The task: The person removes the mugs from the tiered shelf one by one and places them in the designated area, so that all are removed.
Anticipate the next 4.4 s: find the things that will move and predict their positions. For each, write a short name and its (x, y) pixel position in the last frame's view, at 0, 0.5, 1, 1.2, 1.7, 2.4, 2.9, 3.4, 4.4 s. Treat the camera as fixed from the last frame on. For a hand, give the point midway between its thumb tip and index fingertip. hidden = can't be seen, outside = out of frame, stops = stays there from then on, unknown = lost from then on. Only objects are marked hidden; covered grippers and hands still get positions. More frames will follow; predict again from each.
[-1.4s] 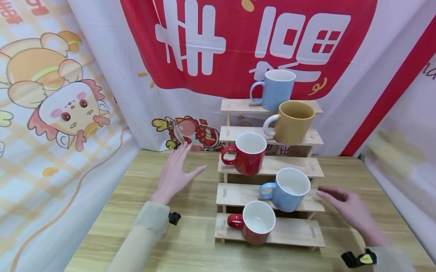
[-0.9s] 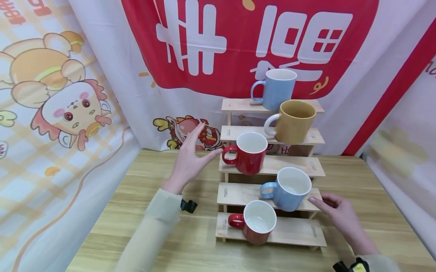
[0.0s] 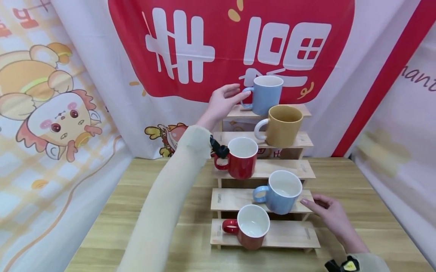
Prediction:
light blue mug: (267, 95) (265, 96) (251, 98) (248, 98) (247, 98) (198, 97) (180, 120) (184, 141) (192, 167)
left hand: (240, 89) (245, 94) (231, 98) (229, 96) (229, 94) (179, 98) (163, 123) (168, 144) (181, 168)

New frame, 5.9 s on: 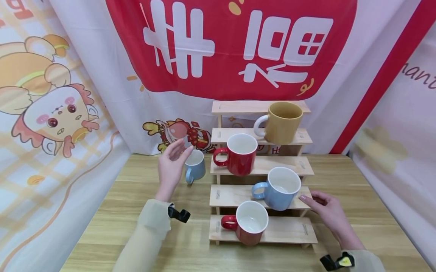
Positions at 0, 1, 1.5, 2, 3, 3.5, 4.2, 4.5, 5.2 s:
mustard yellow mug with white handle: (283, 122) (283, 122) (283, 122) (283, 122) (279, 107) (234, 98) (179, 115) (168, 129) (164, 156)
left hand: (185, 143) (258, 117) (264, 118) (264, 120) (257, 104) (213, 99) (159, 120) (150, 134) (151, 160)

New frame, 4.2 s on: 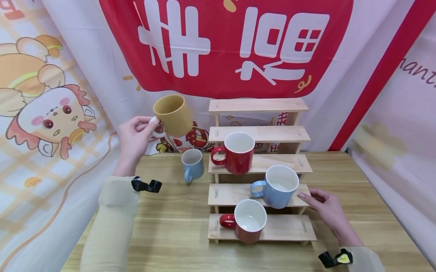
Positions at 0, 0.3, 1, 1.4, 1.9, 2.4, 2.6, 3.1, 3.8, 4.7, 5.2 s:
mustard yellow mug with white handle: (174, 115) (162, 129) (160, 156) (165, 162) stops
left hand: (155, 120) (147, 134) (149, 160) (155, 167) (159, 169) (156, 160) (158, 151) (184, 142) (220, 148) stops

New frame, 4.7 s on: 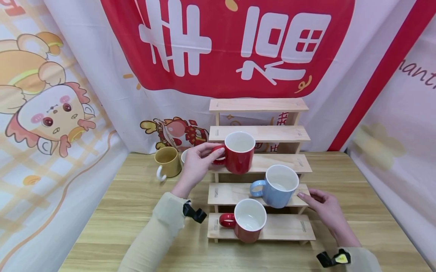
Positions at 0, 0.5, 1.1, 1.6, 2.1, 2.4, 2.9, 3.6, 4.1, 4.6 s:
red mug: (239, 153) (239, 153) (230, 153) (202, 150) (169, 155) (155, 163) (133, 168) (138, 161) (143, 164) (144, 164)
left hand: (220, 148) (219, 148) (209, 150) (181, 151) (148, 159) (135, 169) (114, 177) (124, 166) (132, 167) (134, 169)

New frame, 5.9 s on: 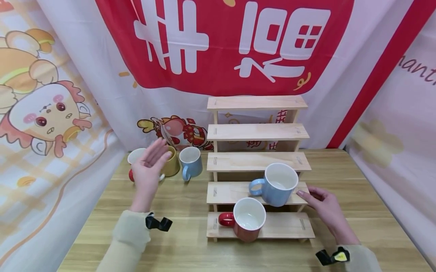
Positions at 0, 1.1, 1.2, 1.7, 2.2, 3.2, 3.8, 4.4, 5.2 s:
light blue mug: (279, 184) (279, 184) (279, 184) (279, 184) (279, 184) (280, 184) (274, 173) (242, 165) (185, 159)
left hand: (162, 146) (250, 181) (253, 182) (259, 183) (259, 183) (259, 182) (249, 174) (216, 171) (164, 169)

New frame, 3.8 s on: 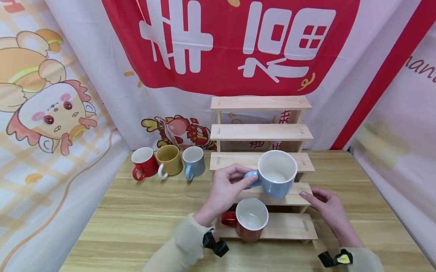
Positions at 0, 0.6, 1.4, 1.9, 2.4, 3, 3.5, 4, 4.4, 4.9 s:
light blue mug: (277, 174) (245, 165) (189, 158) (156, 168) (145, 176) (144, 185) stops
left hand: (252, 174) (219, 170) (167, 168) (138, 179) (130, 187) (131, 192) (131, 194) (128, 179) (151, 171) (193, 185)

